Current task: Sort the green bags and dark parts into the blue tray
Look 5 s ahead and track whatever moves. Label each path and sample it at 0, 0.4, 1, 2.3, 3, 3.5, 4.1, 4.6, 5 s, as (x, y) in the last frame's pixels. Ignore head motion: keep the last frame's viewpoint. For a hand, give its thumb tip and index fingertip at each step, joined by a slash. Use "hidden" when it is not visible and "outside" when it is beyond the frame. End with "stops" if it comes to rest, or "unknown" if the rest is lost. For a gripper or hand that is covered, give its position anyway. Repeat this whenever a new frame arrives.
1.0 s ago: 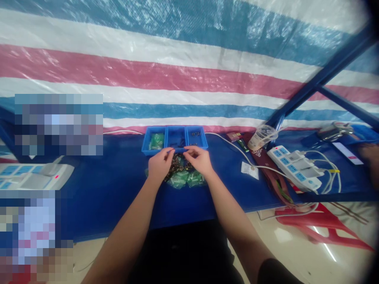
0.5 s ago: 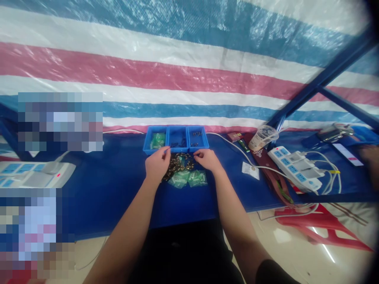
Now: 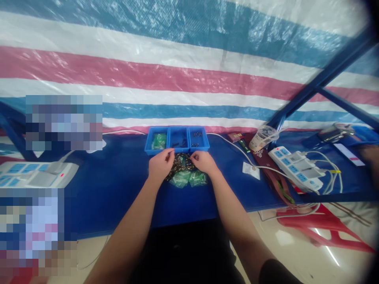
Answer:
small dark part: hidden hidden hidden hidden (198, 168) (183, 157) stops
left hand: (173, 154)/(173, 150) (174, 154)/(174, 151) (174, 155)/(174, 152) (173, 154)/(174, 152) (174, 155)/(174, 152) (182, 160)/(183, 157) (181, 159)/(183, 158) stops
right hand: (192, 159)/(192, 160) (190, 159)/(190, 158) (192, 159)/(191, 159) (200, 165)/(193, 162) (201, 170)/(197, 167) (185, 159)/(183, 156) stops

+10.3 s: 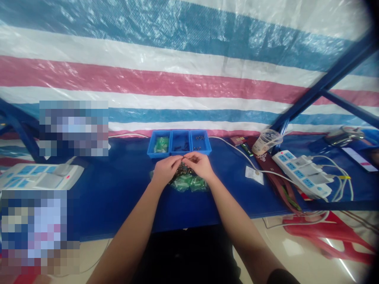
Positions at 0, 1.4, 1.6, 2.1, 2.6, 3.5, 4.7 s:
small dark part: (182, 158) (198, 148) (200, 148) hidden hidden hidden hidden
small dark part: hidden hidden hidden hidden (195, 169) (183, 158) (183, 157)
right hand: (183, 161)/(184, 158) (199, 149)/(198, 147) (202, 149)/(202, 148) (197, 169)/(195, 168) (198, 170)/(197, 170) (184, 162)/(184, 158) (184, 160)/(184, 157)

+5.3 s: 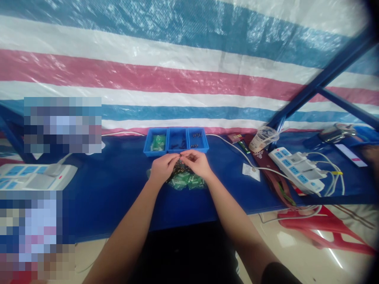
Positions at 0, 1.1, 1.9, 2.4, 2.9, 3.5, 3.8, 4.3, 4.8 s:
small dark part: (180, 155) (180, 156) (180, 156) (180, 156) (181, 156) (197, 146) hidden hidden hidden
small dark part: hidden hidden hidden hidden hidden hidden hidden (192, 169) (189, 156)
right hand: (181, 159)/(181, 156) (182, 159)/(182, 156) (182, 159)/(182, 156) (181, 159)/(181, 156) (181, 160)/(181, 155) (200, 146)/(198, 143) (196, 159)/(193, 158) (196, 171)/(192, 169) (191, 157)/(190, 156)

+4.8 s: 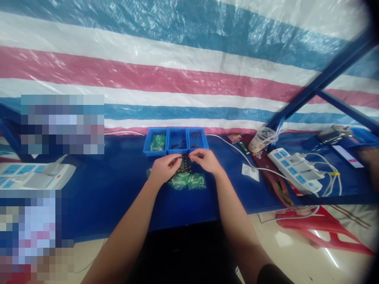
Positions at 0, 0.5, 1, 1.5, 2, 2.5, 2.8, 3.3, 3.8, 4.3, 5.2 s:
small dark part: (188, 155) (181, 158) stops
right hand: (190, 157)/(189, 156) (182, 158)/(185, 157) (182, 160)/(181, 156) stops

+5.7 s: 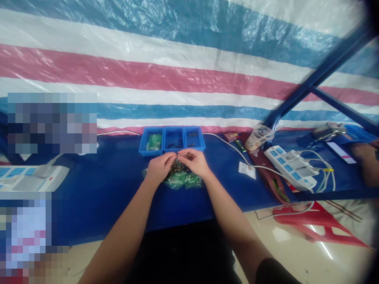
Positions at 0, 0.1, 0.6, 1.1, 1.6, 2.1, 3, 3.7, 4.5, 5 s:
small dark part: hidden hidden hidden hidden hidden (196, 158) (179, 154) stops
right hand: (178, 159)/(179, 155) (178, 159)/(178, 155) (177, 159)/(177, 155) (192, 146)/(193, 140) (201, 152)/(201, 154) (196, 158)/(196, 157) (180, 156)/(181, 154) stops

